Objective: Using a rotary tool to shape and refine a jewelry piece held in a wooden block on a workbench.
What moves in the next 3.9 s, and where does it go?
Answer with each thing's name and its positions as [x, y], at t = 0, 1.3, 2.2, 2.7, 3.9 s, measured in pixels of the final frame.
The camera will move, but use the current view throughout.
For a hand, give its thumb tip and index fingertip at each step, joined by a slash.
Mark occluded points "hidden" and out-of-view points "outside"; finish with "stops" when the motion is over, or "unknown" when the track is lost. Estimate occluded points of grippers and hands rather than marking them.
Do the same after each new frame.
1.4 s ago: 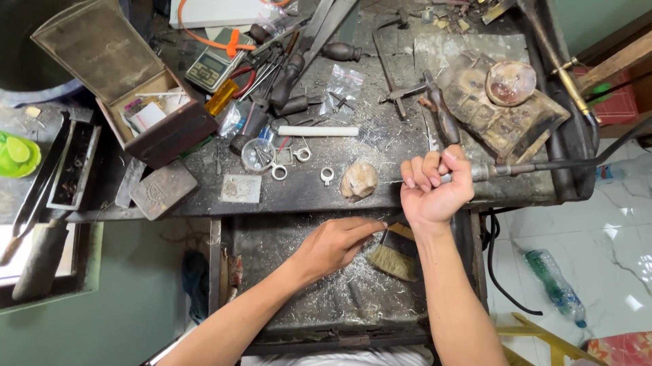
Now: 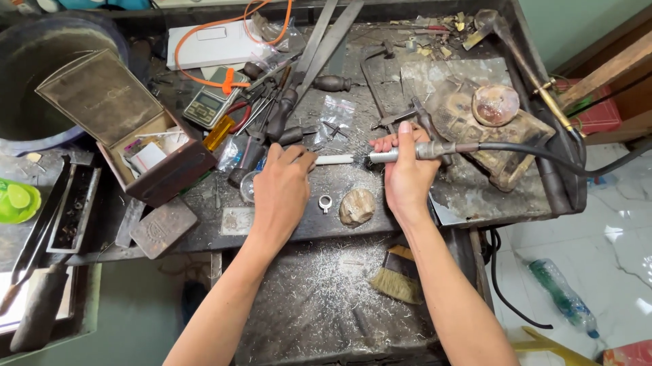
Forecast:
rotary tool handpiece with flexible shaft: [422, 151] [453, 183] [442, 183] [444, 186] [440, 180]
silver ring: [325, 202] [356, 189] stops
left hand: [308, 161]/[312, 161] [353, 192]/[360, 185] [355, 193]/[358, 192] stops
right hand: [405, 123]/[396, 143] [424, 155]/[425, 181] [409, 157]/[413, 182] [412, 160]/[415, 184] [408, 157]/[411, 180]

